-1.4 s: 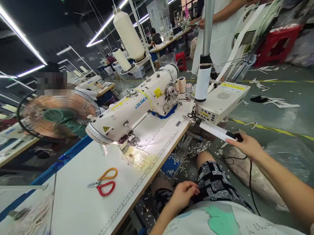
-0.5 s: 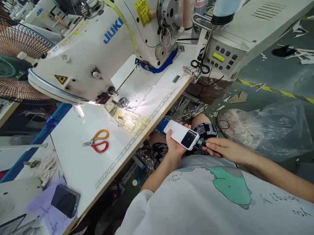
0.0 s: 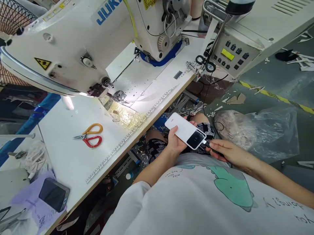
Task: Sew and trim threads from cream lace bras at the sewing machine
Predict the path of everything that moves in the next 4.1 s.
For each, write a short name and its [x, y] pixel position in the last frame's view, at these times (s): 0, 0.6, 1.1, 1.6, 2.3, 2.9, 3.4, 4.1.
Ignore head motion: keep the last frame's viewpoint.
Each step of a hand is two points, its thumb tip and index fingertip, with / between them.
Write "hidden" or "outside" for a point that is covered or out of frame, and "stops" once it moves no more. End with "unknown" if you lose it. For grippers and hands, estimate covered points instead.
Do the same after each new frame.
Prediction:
white power bank with black display: [185, 131] [186, 127] [184, 130] [187, 132] [193, 134] [197, 133] [202, 131] [207, 123]
black charging cable: [208, 144] [211, 142] [216, 132] [211, 136] [215, 141] [222, 143] [226, 140] [247, 143]
left hand: [178, 126]/[187, 119] [180, 124]/[188, 116] [176, 123]/[185, 119] [180, 126]/[187, 123] [185, 127]/[194, 125] [189, 125]/[198, 123] [194, 125]/[203, 123] [200, 117]/[208, 113]
right hand: [207, 143]/[206, 152] [211, 139]/[209, 150] [220, 135]/[210, 131] [213, 139]/[208, 139] [218, 146]/[213, 144] [223, 145]/[222, 147] [228, 144]/[226, 147] [237, 124]/[226, 130]

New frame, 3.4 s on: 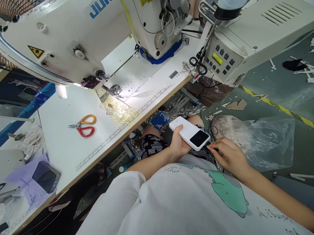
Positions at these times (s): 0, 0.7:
white power bank with black display: [189, 133] [195, 126]
black charging cable: [210, 144] [229, 149]
left hand: [183, 126]/[192, 125] [190, 119]/[198, 116]
right hand: [210, 148]/[209, 150] [222, 130]/[213, 135]

